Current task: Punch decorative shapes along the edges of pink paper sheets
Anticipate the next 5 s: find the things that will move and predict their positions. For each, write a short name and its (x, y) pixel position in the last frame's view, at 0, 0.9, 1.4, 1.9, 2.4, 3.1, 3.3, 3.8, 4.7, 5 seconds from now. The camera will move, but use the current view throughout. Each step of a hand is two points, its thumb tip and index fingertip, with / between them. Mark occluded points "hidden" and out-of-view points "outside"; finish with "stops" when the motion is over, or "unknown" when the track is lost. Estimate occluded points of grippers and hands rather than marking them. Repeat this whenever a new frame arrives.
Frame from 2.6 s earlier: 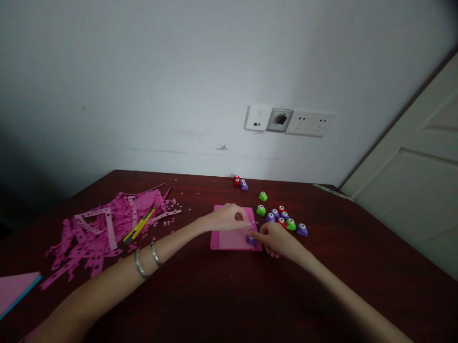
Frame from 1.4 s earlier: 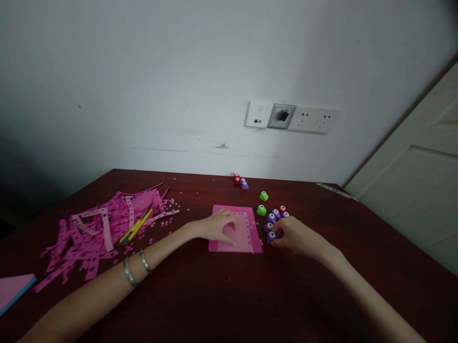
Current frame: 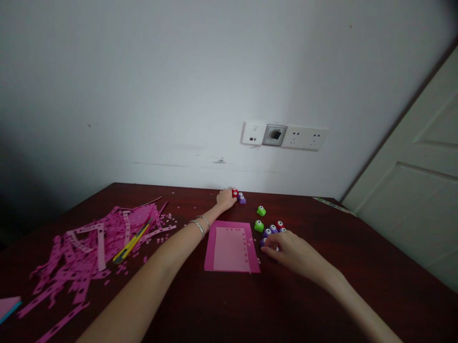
red craft punch: (234, 193) (223, 192) (231, 227) (242, 246) (252, 248) (255, 248) (256, 250) (256, 252) (252, 254) (252, 255)
left hand: (236, 198)/(233, 194) (225, 196)/(222, 196) (231, 232)/(230, 228) (240, 255)/(246, 247) (228, 234)/(228, 229) (222, 235)/(220, 228) (221, 232)/(220, 230) (219, 223)/(219, 223) stops
right hand: (265, 248)/(267, 253) (266, 246)/(269, 251) (260, 245)/(258, 246) (249, 255)/(245, 246) (255, 256)/(255, 251) (259, 256)/(260, 252) (261, 259)/(260, 253) (260, 260)/(259, 255) (259, 263)/(256, 258) (259, 263)/(255, 258)

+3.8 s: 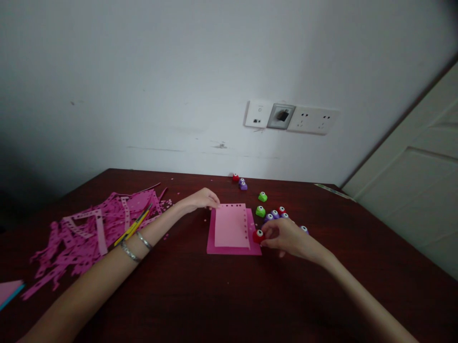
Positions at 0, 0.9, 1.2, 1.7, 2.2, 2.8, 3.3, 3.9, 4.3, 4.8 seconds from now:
red craft punch: (258, 236) (256, 239) (255, 239) (256, 238) (256, 239) (255, 238) (250, 243) stops
left hand: (220, 208)/(220, 208) (219, 208)/(220, 208) (218, 208)/(219, 208) (218, 209)/(219, 208) (219, 209)/(220, 208) (218, 209)/(219, 209) (220, 211)/(221, 211) (222, 214)/(219, 208) (234, 247)/(233, 233) (235, 248)/(234, 234)
right hand: (262, 244)/(261, 239) (261, 246)/(258, 241) (260, 246)/(257, 242) (261, 245)/(258, 240) (260, 245)/(257, 241) (261, 245)/(257, 241) (256, 248)/(252, 246) (253, 252)/(251, 249) stops

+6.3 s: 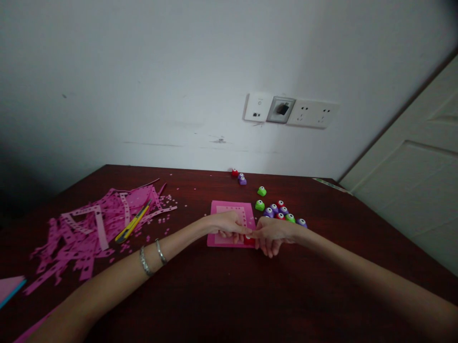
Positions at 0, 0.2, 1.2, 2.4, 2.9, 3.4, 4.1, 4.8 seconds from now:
left hand: (255, 233)/(242, 241) (256, 234)/(242, 241) (236, 226)/(232, 223) (229, 234)/(229, 223) stops
right hand: (249, 238)/(258, 250) (248, 236)/(257, 249) (250, 222)/(260, 238) (253, 242)/(251, 240) stops

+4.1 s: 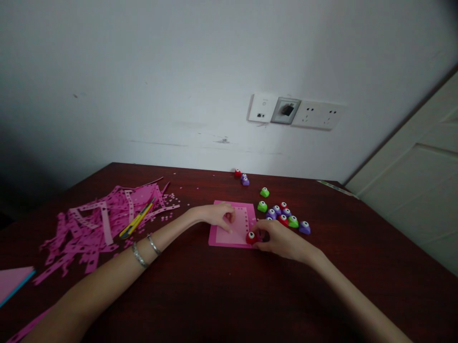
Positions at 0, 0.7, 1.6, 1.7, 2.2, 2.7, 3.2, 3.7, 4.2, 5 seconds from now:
red craft punch: (251, 238) (252, 238) (261, 237) (261, 237) (271, 233) hidden hidden hidden hidden hidden
left hand: (230, 234)/(231, 223) (230, 233)/(231, 223) (230, 233)/(231, 223) (230, 233)/(231, 223) (230, 233)/(231, 223) (231, 233)/(231, 223) (239, 233)/(238, 225) (240, 231)/(251, 230) (244, 233)/(251, 229) (236, 215)/(234, 215)
right hand: (257, 245)/(255, 240) (258, 244)/(255, 239) (266, 242)/(260, 236) (267, 241)/(260, 236) (278, 238)/(273, 232) (262, 236)/(261, 241) (258, 227)/(251, 224) (264, 222)/(258, 214) (260, 223)/(255, 227) (262, 219)/(254, 218)

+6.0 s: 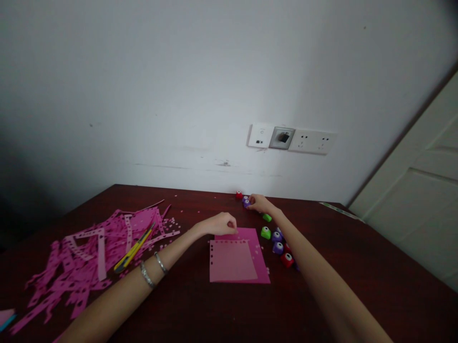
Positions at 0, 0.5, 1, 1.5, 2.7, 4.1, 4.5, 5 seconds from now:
purple craft punch: (247, 204) (249, 204) (255, 245) stops
left hand: (238, 233)/(235, 235) (231, 238)/(230, 238) (229, 249)/(229, 242) (228, 242)/(229, 242) (232, 240)/(233, 242) stops
right hand: (248, 208)/(249, 204) (248, 207)/(251, 204) (259, 249)/(257, 246) stops

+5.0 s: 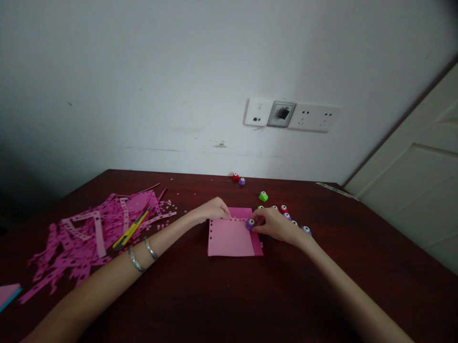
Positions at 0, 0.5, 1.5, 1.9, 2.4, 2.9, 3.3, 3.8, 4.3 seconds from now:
left hand: (229, 218)/(231, 219) (231, 221)/(232, 222) (240, 217)/(232, 227) (239, 217)/(236, 229) (247, 215)/(240, 228) (256, 224)/(241, 230) (251, 220)/(239, 229) (248, 266)/(244, 238) (245, 274)/(245, 242)
right hand: (253, 228)/(250, 224) (251, 230)/(249, 227) (246, 218)/(253, 222) (245, 221)/(252, 225) (243, 222)/(253, 228) (244, 222)/(249, 224) (246, 221)/(251, 222) (251, 223)/(254, 222) (253, 230)/(250, 226)

